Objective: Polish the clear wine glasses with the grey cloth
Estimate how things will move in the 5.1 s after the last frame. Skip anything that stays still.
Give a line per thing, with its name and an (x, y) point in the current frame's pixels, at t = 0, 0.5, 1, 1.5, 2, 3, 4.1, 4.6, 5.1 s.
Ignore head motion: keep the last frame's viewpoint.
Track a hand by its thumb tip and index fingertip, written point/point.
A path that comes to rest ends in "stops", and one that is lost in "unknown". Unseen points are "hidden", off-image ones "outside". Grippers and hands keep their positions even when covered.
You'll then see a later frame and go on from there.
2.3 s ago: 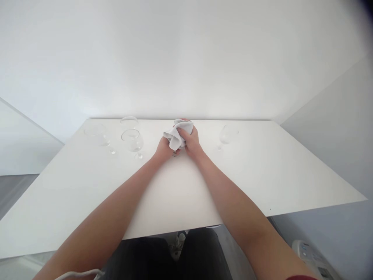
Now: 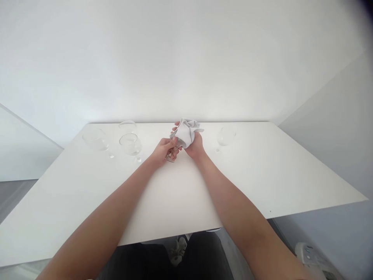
grey cloth: (188, 131) (176, 138) (175, 137) (183, 137) (182, 137) (180, 138) (179, 136) (178, 136) (177, 133)
clear wine glass: (180, 138) (179, 138) (179, 137) (184, 137) (182, 134) (180, 135) (175, 135) (174, 134) (173, 132)
left hand: (178, 137)/(180, 150) (177, 143)/(174, 147) (181, 141)/(177, 145) (178, 142)/(177, 140) (170, 136)/(171, 132) (173, 134)/(174, 137) (177, 138)/(175, 124) (176, 136)/(174, 124) (174, 136)/(170, 123)
right hand: (190, 124)/(181, 126) (181, 129)/(180, 129) (177, 133)/(175, 130) (183, 130)/(186, 127) unknown

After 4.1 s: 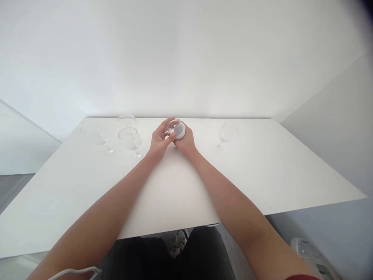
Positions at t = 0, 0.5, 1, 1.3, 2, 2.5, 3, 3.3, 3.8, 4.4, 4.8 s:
grey cloth: (180, 131) (179, 130) (177, 128) (177, 128) (176, 133) (192, 128) (187, 128) (184, 128) (182, 130) stops
clear wine glass: (176, 130) (175, 129) (173, 127) (172, 126) (167, 128) (167, 127) (169, 127) (168, 126) (163, 124) (165, 125) (168, 126)
left hand: (178, 132)/(175, 118) (177, 130)/(175, 118) (175, 131)/(170, 117) (173, 129)/(168, 117) (164, 123)/(164, 120) (164, 124)/(159, 120) (166, 126)/(161, 121) (168, 127)/(159, 121) (165, 125)/(153, 118) (166, 126)/(156, 118) (172, 129)/(161, 119)
right hand: (170, 136)/(172, 129) (171, 134)/(175, 130) (171, 132)/(177, 126) (169, 134)/(175, 126) (174, 129)/(176, 127) (195, 126)/(199, 125) unknown

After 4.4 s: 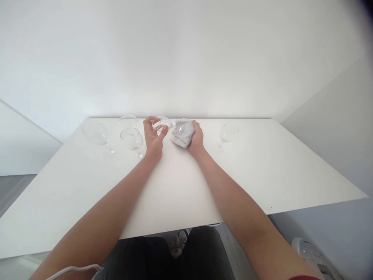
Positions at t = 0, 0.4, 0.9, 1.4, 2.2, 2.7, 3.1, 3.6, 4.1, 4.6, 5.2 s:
clear wine glass: (167, 126) (169, 127) (170, 130) (170, 128) (168, 128) (171, 127) (175, 128) (175, 128) (176, 127) (176, 132) (178, 137)
left hand: (167, 127)/(158, 120) (173, 130)/(162, 120) (177, 133)/(163, 122) (176, 132)/(165, 120) (171, 130)/(162, 119) (171, 130)/(165, 119) (177, 133)/(172, 122) (172, 128)/(173, 122) (162, 123)/(174, 121) (173, 129)/(177, 124) (185, 140)/(183, 134)
right hand: (195, 120)/(188, 123) (193, 119)/(185, 120) (188, 122)/(184, 123) (192, 121)/(187, 120) (192, 120)/(183, 120) (184, 123)/(181, 125) (187, 122)/(187, 128) (189, 121)/(189, 129) (186, 123)/(188, 129) (186, 124)/(187, 130) (190, 122)/(189, 128)

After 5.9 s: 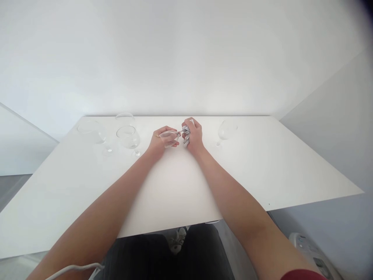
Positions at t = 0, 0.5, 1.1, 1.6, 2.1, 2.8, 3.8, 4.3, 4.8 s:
grey cloth: (186, 135) (188, 134) (190, 137) (186, 133) (184, 132) (179, 130) (172, 132) (171, 139) (173, 129)
clear wine glass: (173, 136) (172, 137) (170, 140) (167, 126) (163, 128) (172, 140) (168, 127) (164, 126) (163, 126)
left hand: (180, 134)/(176, 134) (180, 134)/(177, 135) (177, 142)/(176, 138) (157, 118)/(166, 124) (155, 116)/(164, 123) (170, 121)/(178, 138) (173, 125)/(169, 120) (163, 121)/(168, 121) (160, 119)/(167, 119)
right hand: (185, 119)/(186, 126) (189, 118)/(189, 126) (193, 118)/(191, 129) (189, 116)/(187, 125) (190, 114)/(184, 123) (184, 115)/(175, 126) (177, 120)/(169, 136) (172, 127)/(169, 136) (171, 126)/(172, 130)

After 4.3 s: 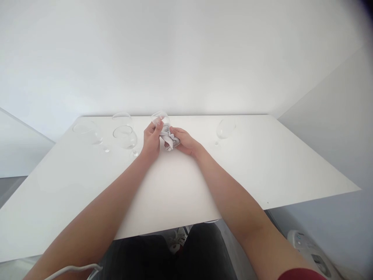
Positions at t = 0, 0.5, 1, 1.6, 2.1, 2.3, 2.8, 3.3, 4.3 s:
grey cloth: (169, 138) (171, 129) (176, 128) hidden hidden hidden hidden (193, 141) (171, 134)
clear wine glass: (162, 126) (161, 126) (158, 124) (156, 124) (170, 128) (194, 128) (211, 122) (214, 121) (214, 121)
left hand: (161, 121)/(165, 120) (158, 119)/(165, 119) (153, 118)/(161, 116) (160, 122)/(156, 114) (172, 130)/(167, 116) (165, 123)/(170, 123) (169, 125)/(159, 140) stops
right hand: (170, 126)/(167, 136) (169, 125)/(170, 130) (173, 127)/(181, 133) (166, 147)/(160, 140) (168, 152)/(168, 144) (182, 150)/(186, 142) (194, 142)/(202, 135) (193, 142)/(203, 133) (171, 137)/(173, 137)

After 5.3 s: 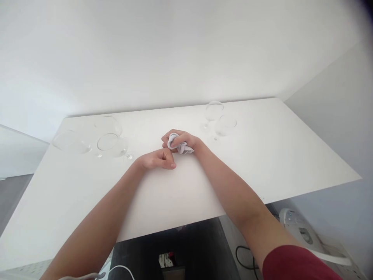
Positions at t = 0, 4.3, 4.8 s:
grey cloth: (180, 145) (171, 149) (172, 148)
right hand: (172, 147)/(176, 143) (161, 148)/(160, 149) (161, 147)/(160, 148)

